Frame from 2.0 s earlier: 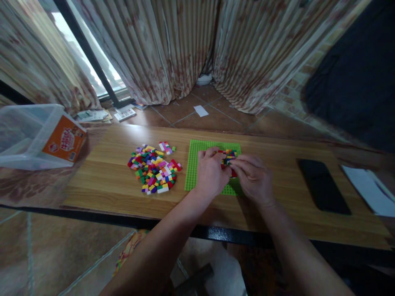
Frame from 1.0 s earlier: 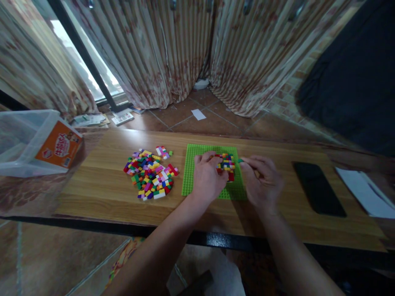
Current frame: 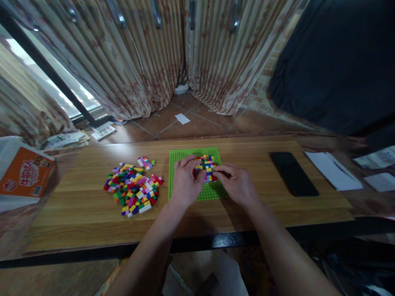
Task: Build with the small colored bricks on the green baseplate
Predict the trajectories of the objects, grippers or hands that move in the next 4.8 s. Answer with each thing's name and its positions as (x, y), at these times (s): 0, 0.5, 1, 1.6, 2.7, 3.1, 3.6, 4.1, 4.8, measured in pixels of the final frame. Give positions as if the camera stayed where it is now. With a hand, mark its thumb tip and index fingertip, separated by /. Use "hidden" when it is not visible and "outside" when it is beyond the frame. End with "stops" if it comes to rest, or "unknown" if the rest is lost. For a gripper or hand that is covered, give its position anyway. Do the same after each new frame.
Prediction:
left hand: (202, 171)/(203, 164) (202, 171)/(203, 164) (202, 171)/(203, 164) (202, 171)/(203, 164) (202, 171)/(203, 165) (197, 166)/(200, 163) (142, 154)/(144, 151) (124, 157)/(127, 154) (135, 159)/(140, 156)
right hand: (215, 172)/(210, 172) (214, 172)/(209, 173) (215, 170)/(211, 172) (215, 170)/(214, 173) (212, 168)/(212, 168) (221, 160)/(218, 167) (186, 187)/(182, 188) (154, 206)/(148, 207) (161, 198)/(155, 199)

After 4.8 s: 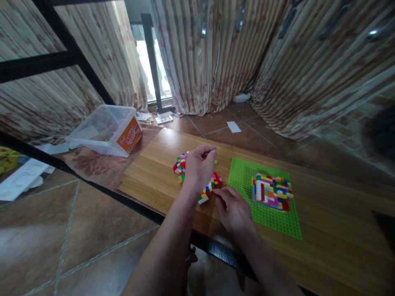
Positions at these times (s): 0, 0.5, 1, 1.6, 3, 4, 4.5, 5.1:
small red brick: hidden hidden hidden hidden hidden (307, 197) (300, 197) (287, 195)
left hand: (215, 152)/(219, 151) (217, 153)/(221, 152) (219, 154)/(224, 154) (223, 158)/(228, 158) (247, 179)/(245, 176) (243, 182)/(249, 184) (246, 183)/(253, 186) (246, 182)/(251, 189)
right hand: (218, 197)/(211, 195) (210, 195)/(205, 196) (214, 196)/(208, 197) (211, 195)/(205, 194) (244, 181)/(239, 180) (307, 198)/(305, 195) (301, 199)/(297, 195) (289, 193)/(285, 195)

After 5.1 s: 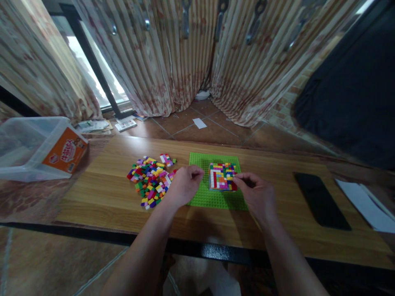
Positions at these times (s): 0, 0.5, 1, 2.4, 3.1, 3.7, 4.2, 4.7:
small red brick: (234, 178) (239, 176) (235, 176) (219, 181) (236, 177) (236, 177) hidden hidden
left hand: (200, 176)/(206, 181) (199, 176)/(206, 179) (199, 176)/(206, 179) (223, 186)/(226, 172) (224, 186)/(230, 174) (227, 187)/(234, 177) stops
right hand: (234, 177)/(233, 178) (240, 173)/(239, 177) (234, 173)/(233, 176) (222, 186)/(217, 185) (238, 179)/(235, 178) (234, 178)/(234, 177) (236, 174)/(234, 176) (234, 174)/(233, 175)

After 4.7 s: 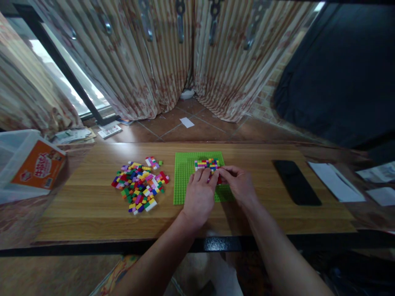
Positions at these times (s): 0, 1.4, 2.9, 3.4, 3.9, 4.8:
left hand: (212, 184)/(218, 172) (215, 179)/(212, 163) (212, 179)/(212, 163) (211, 180)/(212, 164) (205, 179)/(209, 164) (206, 179)/(209, 165)
right hand: (217, 169)/(218, 171) (215, 168)/(214, 172) (218, 163)/(216, 174) (225, 172)/(221, 172) (217, 186)/(214, 185) (215, 177)/(217, 177)

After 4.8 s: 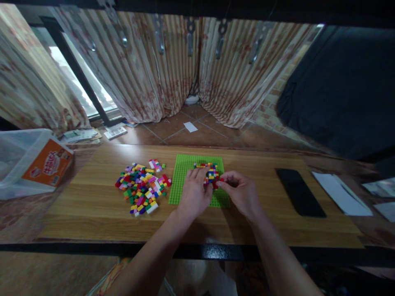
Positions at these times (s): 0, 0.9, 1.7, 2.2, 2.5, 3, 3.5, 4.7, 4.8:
left hand: (208, 184)/(211, 170) (211, 181)/(213, 185) (204, 178)/(208, 178) (206, 181)/(211, 180) (206, 182)/(211, 181) (206, 183)/(211, 181) (206, 183)/(211, 181) (199, 178)/(203, 173) (189, 172)/(193, 168)
right hand: (217, 182)/(220, 183) (212, 186)/(210, 184) (221, 176)/(217, 177) (217, 178)/(213, 179) (214, 177)/(215, 177) (214, 178)/(217, 176) (217, 175)/(219, 175) (223, 172)/(223, 176) (217, 176)/(216, 179)

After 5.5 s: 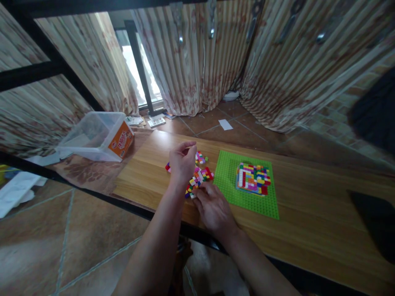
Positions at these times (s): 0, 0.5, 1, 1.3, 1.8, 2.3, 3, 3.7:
long white brick: (194, 195) (223, 179) (255, 174) (260, 176) (277, 176) (285, 183) (264, 183) (263, 184)
small green and yellow bricks: hidden hidden hidden hidden (249, 178) (226, 170) hidden hidden
left hand: (196, 148)/(198, 144) (221, 153)/(220, 154) (260, 171)/(255, 177) (262, 173)/(258, 182) (260, 166)/(248, 176) (232, 162)/(231, 164) (245, 172)/(242, 174) (249, 178)/(245, 179)
right hand: (195, 198)/(192, 196) (224, 181)/(220, 180) (252, 176)/(249, 176) (255, 179)/(251, 182) (274, 177)/(273, 180) (287, 181)/(284, 181) (267, 186)/(266, 184) (265, 184)/(267, 185)

